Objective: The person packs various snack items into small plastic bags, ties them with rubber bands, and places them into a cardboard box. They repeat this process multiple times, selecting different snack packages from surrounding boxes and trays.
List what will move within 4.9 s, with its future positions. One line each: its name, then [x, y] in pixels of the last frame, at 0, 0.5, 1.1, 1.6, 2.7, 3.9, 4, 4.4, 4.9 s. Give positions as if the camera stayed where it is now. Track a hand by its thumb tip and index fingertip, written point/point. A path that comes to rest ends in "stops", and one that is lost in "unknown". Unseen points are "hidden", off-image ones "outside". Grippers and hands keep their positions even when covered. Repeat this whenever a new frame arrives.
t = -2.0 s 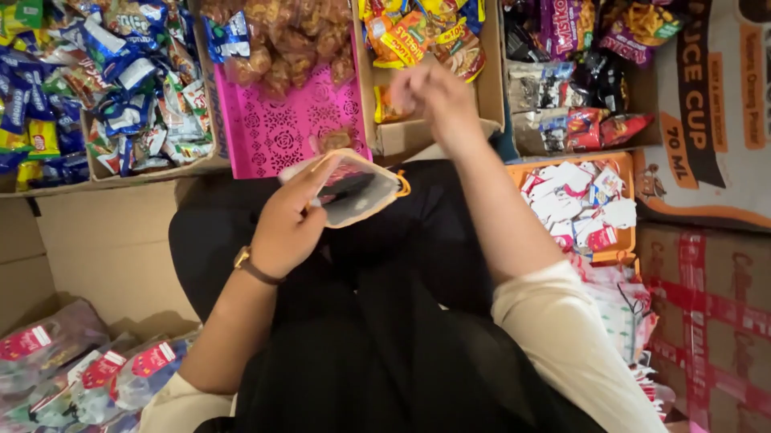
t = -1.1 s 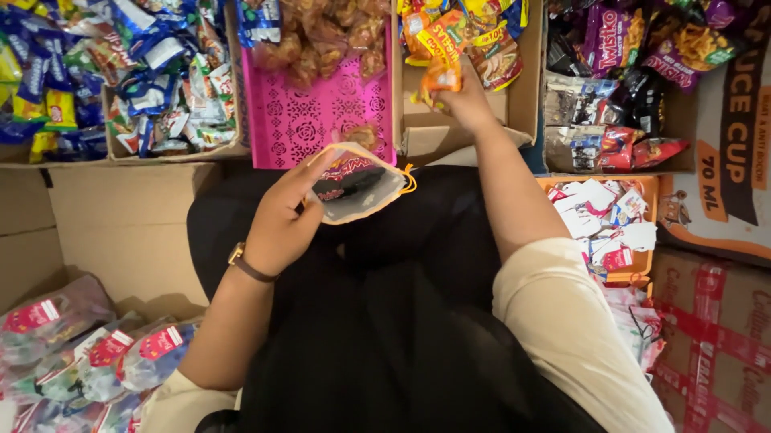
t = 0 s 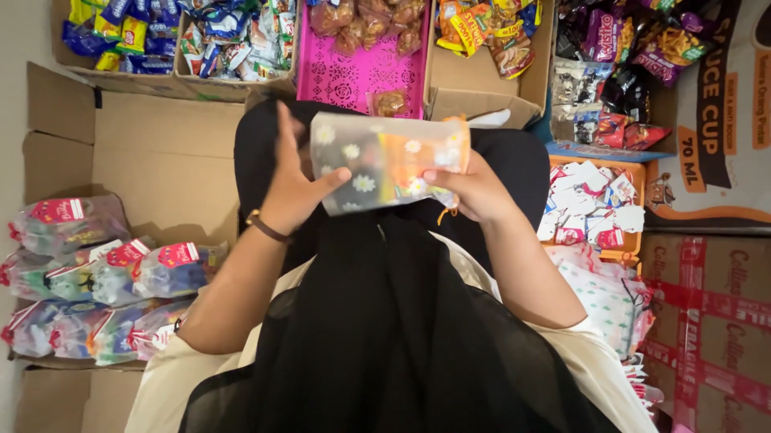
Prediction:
daisy-print bag with orange drawstring: [388, 161] [384, 169] [398, 163] [363, 177] [394, 110] [364, 114] [363, 118] [384, 139] [383, 149]
orange and yellow snack packet: [416, 165] [401, 173] [389, 163] [365, 196] [386, 124] [360, 131] [363, 138] [377, 169] [379, 177]
blue and white snack packet: hidden hidden hidden hidden hidden [313, 117] [334, 137] [385, 151] [385, 150]
left hand: [350, 174]/[279, 106] [368, 173]/[351, 156] [351, 177]/[337, 135] [351, 196]/[367, 174] [253, 73]/[234, 40] [311, 132]/[299, 97] [333, 152]/[323, 125] [359, 144]/[377, 138] [373, 173]/[387, 130]
right hand: [420, 176]/[420, 146] [414, 177]/[416, 158] [403, 183]/[381, 174] [373, 212]/[371, 198] [419, 131]/[417, 82] [384, 142]/[387, 81] [383, 145]/[387, 85] [400, 171]/[403, 107] [401, 183]/[395, 121]

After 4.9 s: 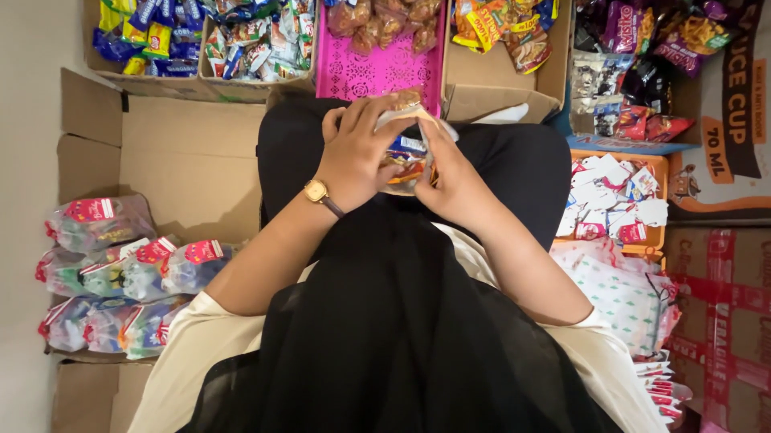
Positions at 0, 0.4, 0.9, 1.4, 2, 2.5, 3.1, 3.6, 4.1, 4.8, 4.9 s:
daisy-print bag with orange drawstring: [407, 144] [408, 142] [407, 133] [374, 99] [326, 63] [320, 61] [331, 69] [329, 65] [326, 90] [363, 128] [353, 140]
orange and yellow snack packet: [404, 172] [405, 168] [409, 149] [372, 113] [324, 84] [320, 79] [330, 85] [326, 84] [340, 103] hidden hidden
blue and white snack packet: [408, 146] [400, 146] [396, 129] [366, 92] [319, 69] [315, 66] [327, 71] [323, 68] [324, 88] [344, 130] [348, 137]
long dark blue snack bar: hidden hidden hidden hidden hidden hidden hidden [175, 46] [276, 107] [350, 154] [359, 136]
left hand: [397, 169]/[412, 125] [389, 147]/[388, 134] [389, 138]/[392, 126] [339, 114]/[353, 94] [185, 72]/[169, 60] [190, 88]/[186, 92] [199, 82]/[195, 81] [175, 59]/[169, 47] [272, 112]/[271, 108] [361, 160]/[358, 136] [357, 157]/[350, 125]
right hand: [425, 177]/[420, 115] [419, 176]/[413, 113] [431, 162]/[415, 110] [401, 124]/[393, 65] [347, 84]/[347, 29] [342, 80]/[339, 29] [353, 96]/[349, 35] [348, 88]/[351, 36] [350, 129]/[343, 57] [358, 190]/[353, 120] [369, 184]/[377, 106]

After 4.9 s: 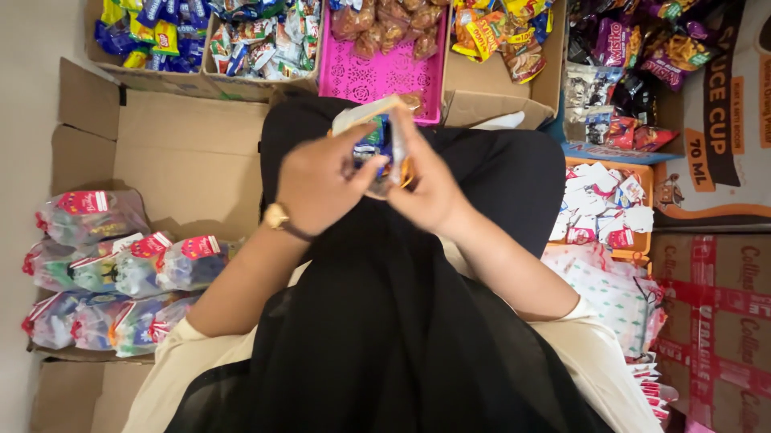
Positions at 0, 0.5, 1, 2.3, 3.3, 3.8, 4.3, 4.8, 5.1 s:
daisy-print bag with orange drawstring: [376, 142] [338, 168] [336, 176] [305, 174] [330, 179] [429, 183] [506, 176] [534, 178] [536, 177]
blue and white snack packet: [371, 140] [326, 162] [341, 178] hidden hidden hidden hidden hidden hidden
long dark blue snack bar: [383, 138] [356, 160] [354, 183] hidden hidden hidden hidden hidden hidden
left hand: [380, 159]/[376, 127] [305, 180]/[306, 162] [292, 190]/[278, 152] [212, 161]/[207, 158] [320, 165]/[305, 160] [420, 162]/[413, 160] [487, 172]/[483, 171] [517, 164]/[510, 165] [521, 160]/[512, 163]
right hand: [387, 186]/[400, 110] [379, 150]/[364, 131] [385, 140]/[381, 117] [409, 117]/[400, 116] [361, 162]/[371, 159] [461, 158]/[462, 146] [608, 164]/[603, 162] [569, 210]/[570, 201] [547, 181]/[551, 194]

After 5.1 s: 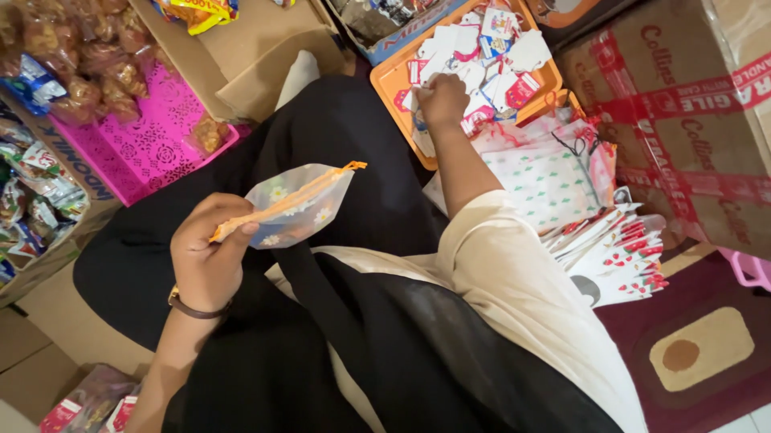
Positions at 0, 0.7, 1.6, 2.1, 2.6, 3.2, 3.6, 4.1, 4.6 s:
daisy-print bag with orange drawstring: [298, 207] [289, 219] [230, 274] [242, 278] [240, 259] [181, 400] [212, 375] [231, 350] [272, 301]
red and white gift tag: [420, 96] [430, 87] [286, 228] [285, 234] [284, 240] [213, 401] [246, 376] [279, 332] [306, 297]
left hand: [253, 219]/[256, 220] [251, 230]/[255, 230] [187, 289]/[194, 288] [202, 299]/[192, 283] [125, 309]/[146, 316] outside/[228, 430] [164, 395]/[196, 392] [130, 323]/[161, 299] [244, 280]/[256, 246]
right hand: [413, 86]/[426, 98] [444, 92]/[448, 84] [290, 212]/[274, 183] [305, 181]/[301, 174] [364, 143]/[370, 124] [238, 392]/[220, 382] [232, 330]/[241, 330] [223, 331]/[243, 325] [248, 300]/[242, 297]

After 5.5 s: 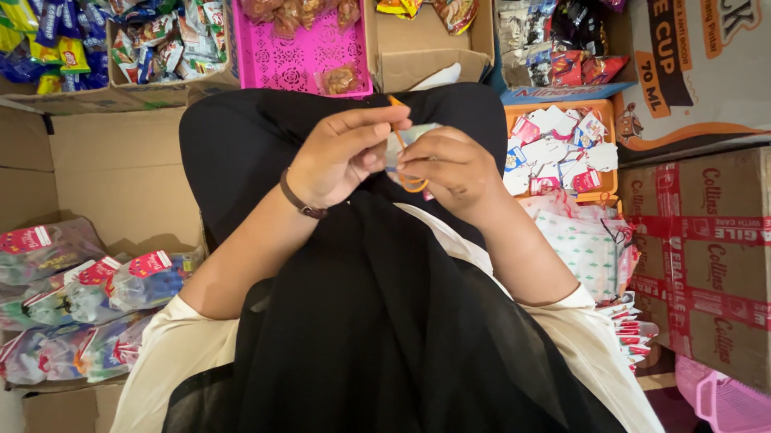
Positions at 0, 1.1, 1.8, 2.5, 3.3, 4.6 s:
daisy-print bag with orange drawstring: [410, 156] [400, 187] [366, 172] [231, 184] [59, 221] [86, 254]
red and white gift tag: hidden [422, 205] [383, 181] [223, 199] [47, 219] [85, 238]
left hand: [386, 133]/[403, 108] [410, 192]/[418, 181] [387, 162]/[396, 118] [327, 142]/[319, 96] [57, 232]/[21, 218] [135, 211]/[109, 205]
right hand: [408, 171]/[402, 171] [403, 167]/[385, 154] [405, 203]/[395, 123] [409, 133]/[405, 80] [493, 59]/[489, 55] [497, 64]/[491, 62]

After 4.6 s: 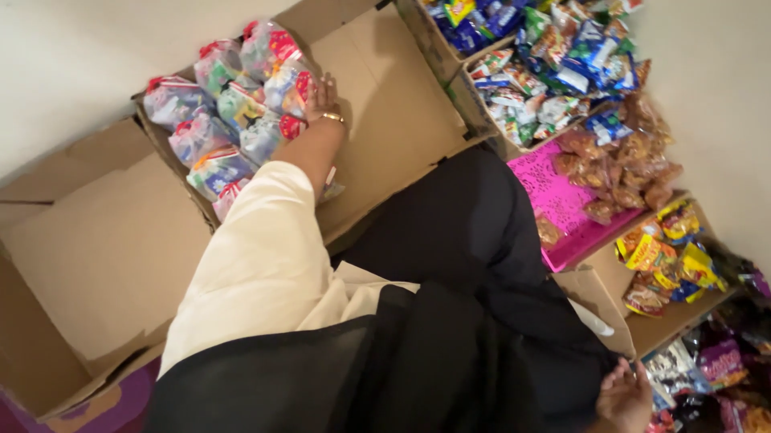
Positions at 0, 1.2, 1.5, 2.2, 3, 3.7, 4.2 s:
daisy-print bag with orange drawstring: [289, 90] hidden hidden hidden [327, 103] stops
red and white gift tag: [305, 84] hidden hidden hidden [329, 85] stops
frosted bag with green pattern: outside outside outside outside [652, 432] outside [647, 332]
left hand: [339, 102]/[334, 77] [534, 197]/[530, 172] [522, 182]/[517, 155] [524, 171]/[519, 141] [594, 335]/[608, 329] outside [617, 326]/[656, 318]
right hand: [644, 369]/[640, 361] outside outside outside outside [595, 392]/[611, 381] [727, 369]/[722, 358]

